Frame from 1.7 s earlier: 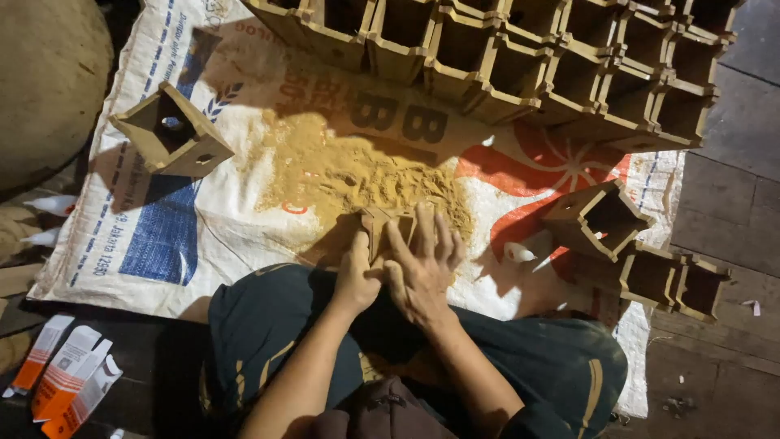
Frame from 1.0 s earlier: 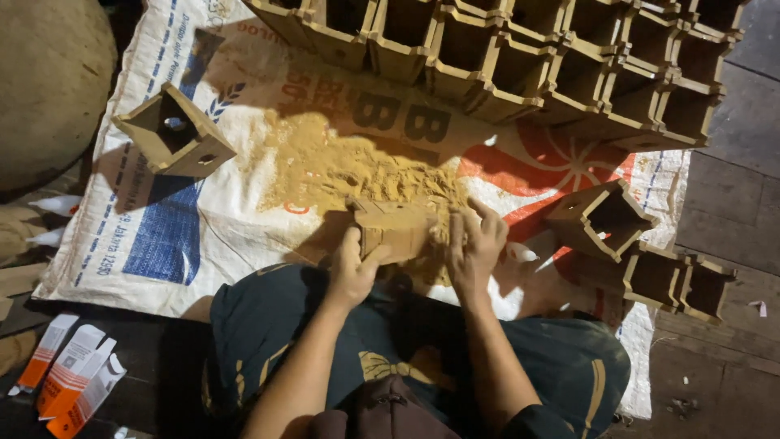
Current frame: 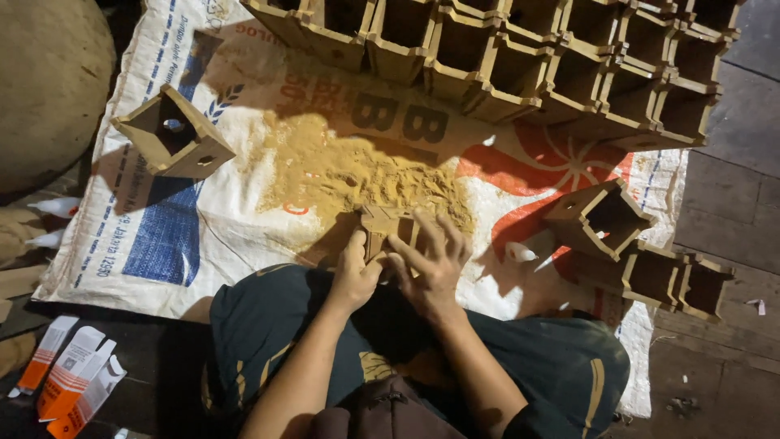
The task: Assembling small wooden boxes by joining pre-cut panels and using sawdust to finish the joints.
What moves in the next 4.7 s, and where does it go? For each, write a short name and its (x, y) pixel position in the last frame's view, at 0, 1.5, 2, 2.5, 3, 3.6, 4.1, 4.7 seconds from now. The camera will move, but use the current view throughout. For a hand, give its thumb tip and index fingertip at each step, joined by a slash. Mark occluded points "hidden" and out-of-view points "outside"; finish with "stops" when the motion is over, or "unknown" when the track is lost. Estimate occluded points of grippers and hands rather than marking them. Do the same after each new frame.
small wooden box: (392, 235) (391, 233) (399, 242) (400, 242) (367, 223) (397, 245) stops
left hand: (387, 252)/(379, 239) (385, 246)/(369, 242) (393, 261)/(377, 255) (392, 258)/(376, 250) (369, 238)/(355, 229) (392, 261)/(379, 251) (392, 263)/(374, 257) (399, 266)/(377, 251)
right hand: (388, 251)/(391, 237) (446, 236)/(446, 236) (432, 228)/(437, 223) (446, 228)/(451, 212) (407, 234)/(411, 235) (416, 226)/(424, 225) (417, 225)/(423, 214) (444, 229)/(438, 228)

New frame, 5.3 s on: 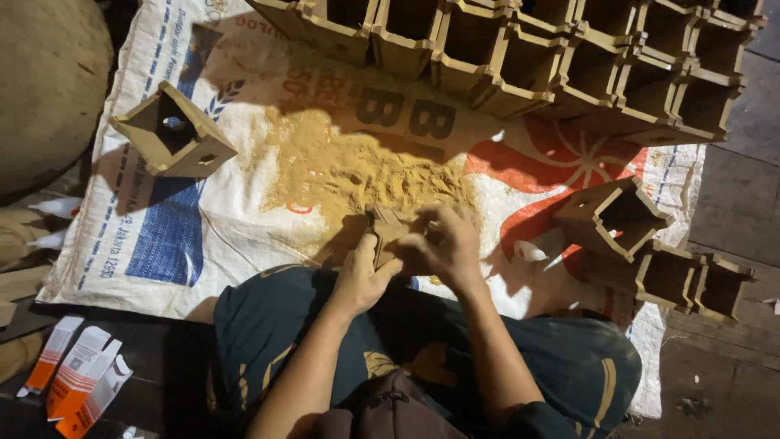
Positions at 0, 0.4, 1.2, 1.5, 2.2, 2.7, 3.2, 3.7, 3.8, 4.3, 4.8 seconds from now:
left hand: (399, 265)/(381, 252) (410, 267)/(385, 237) (408, 267)/(379, 232) (393, 268)/(378, 233) (409, 267)/(384, 234) (407, 268)/(379, 227) (403, 270)/(381, 234) (384, 270)/(377, 236) (389, 269)/(382, 232) (403, 267)/(377, 229) (404, 267)/(380, 236)
right hand: (408, 235)/(418, 223) (453, 219)/(458, 211) (449, 212)/(450, 214) (404, 235)/(407, 232) (466, 210)/(464, 198) (450, 198)/(450, 199) (422, 222)/(426, 223) (411, 216)/(409, 214) (398, 227)/(402, 210) (451, 219)/(453, 221) (425, 239)/(435, 235)

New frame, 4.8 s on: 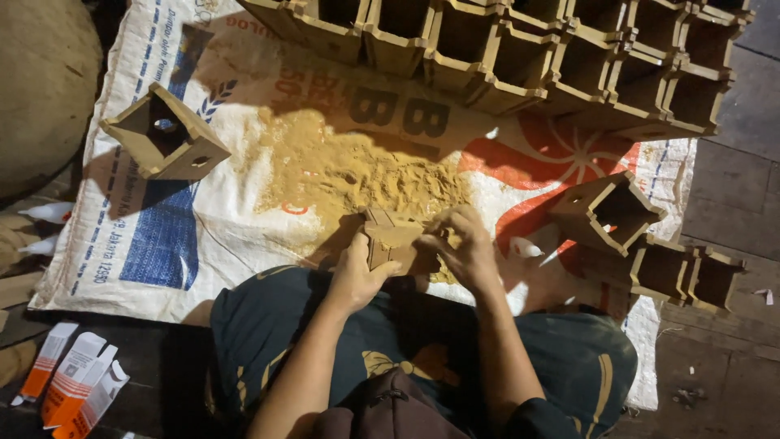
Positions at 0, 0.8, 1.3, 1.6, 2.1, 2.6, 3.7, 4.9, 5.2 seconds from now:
left hand: (401, 266)/(376, 236) (401, 265)/(373, 229) (402, 264)/(376, 240) (385, 270)/(377, 245) (383, 270)/(375, 240) (385, 268)/(374, 236) (391, 267)/(377, 237) (401, 266)/(373, 237) (401, 263)/(377, 237)
right hand: (422, 238)/(432, 233) (448, 214)/(450, 202) (438, 210)/(443, 210) (413, 220)/(416, 221) (387, 255)/(398, 215) (408, 210)/(406, 205) (400, 231)/(411, 206) (423, 233)/(436, 207) (453, 213)/(455, 200)

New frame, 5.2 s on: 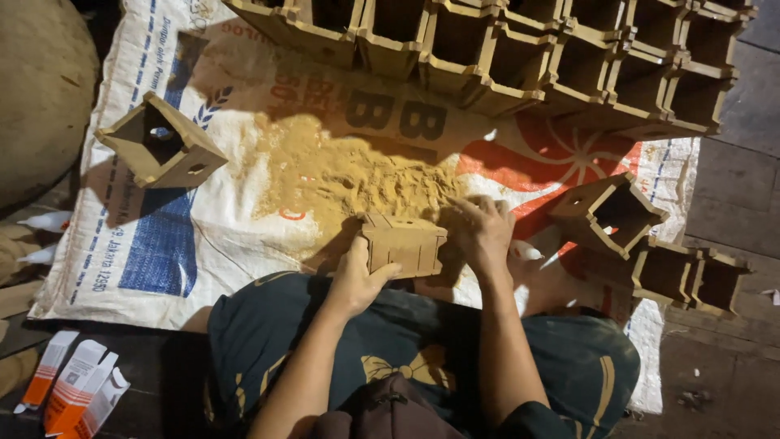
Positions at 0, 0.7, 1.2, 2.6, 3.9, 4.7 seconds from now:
small wooden box: (402, 246) (390, 245) (390, 247) (408, 265) stops
small white glue bottle: (525, 251) (525, 251) (525, 251) (428, 299) stops
left hand: (399, 269)/(374, 242) (387, 268)/(374, 247) (383, 270)/(374, 246) (408, 281)/(386, 255) (407, 282)/(388, 260) (416, 288)/(388, 261)
right hand: (452, 217)/(453, 204) (402, 226)/(400, 221) (390, 220)/(401, 190) (419, 306)/(437, 300) (423, 306)/(435, 303) (417, 299)/(433, 299)

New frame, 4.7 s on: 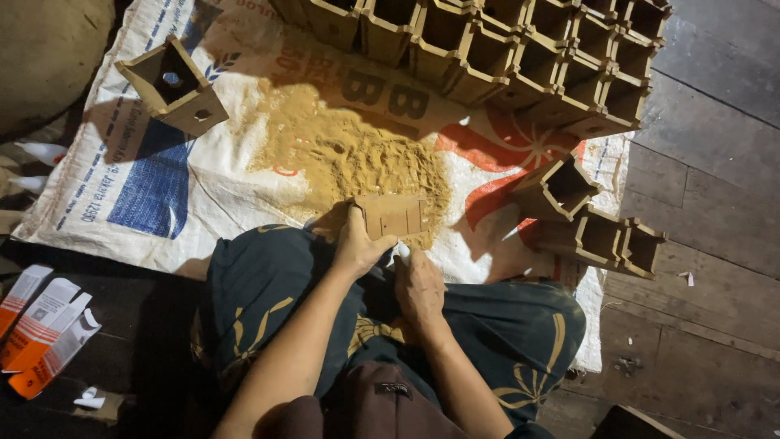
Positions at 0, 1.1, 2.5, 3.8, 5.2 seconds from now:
small white glue bottle: (401, 252) (417, 235) (402, 239) (374, 217) (373, 216)
left hand: (394, 238)/(370, 217) (373, 189)/(365, 192) (351, 189)/(381, 196) (349, 191)/(376, 189) (351, 181)/(379, 182)
right hand: (393, 255)/(407, 256) (411, 241)/(426, 228) (396, 248)/(409, 235) (379, 220)/(381, 213) (378, 219)/(379, 212)

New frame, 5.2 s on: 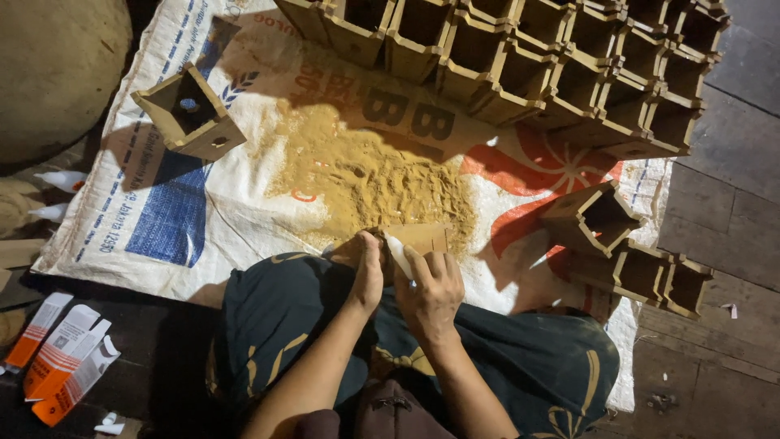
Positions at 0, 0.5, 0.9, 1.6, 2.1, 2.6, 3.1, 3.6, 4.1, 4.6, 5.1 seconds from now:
small wooden box: (412, 246) (414, 248) (413, 249) (410, 250) (409, 251) (407, 254) (409, 253) (413, 253) (345, 202) (308, 195) (398, 249)
small white glue bottle: (400, 256) (407, 256) (416, 255) (429, 257) (438, 256) (446, 256) (453, 255) (514, 244) (515, 249) (527, 255) (527, 255)
left hand: (379, 225)/(406, 218) (378, 221)/(404, 218) (375, 225)/(406, 225) (365, 240)/(385, 227) (376, 233)/(406, 221) (379, 238)/(402, 224) (372, 233)/(395, 224) (393, 244)/(383, 230) (356, 227)/(344, 201) (327, 218)/(315, 209) (377, 242)/(383, 237)
right hand: (405, 258)/(406, 252) (412, 260)/(414, 255) (418, 261)/(423, 256) (430, 260)/(434, 255) (437, 257)/(442, 258) (444, 260)/(450, 262) (447, 257)/(456, 262) (501, 245)/(513, 245) (502, 254)/(515, 252) (522, 276)/(574, 262) (423, 266)/(435, 243)

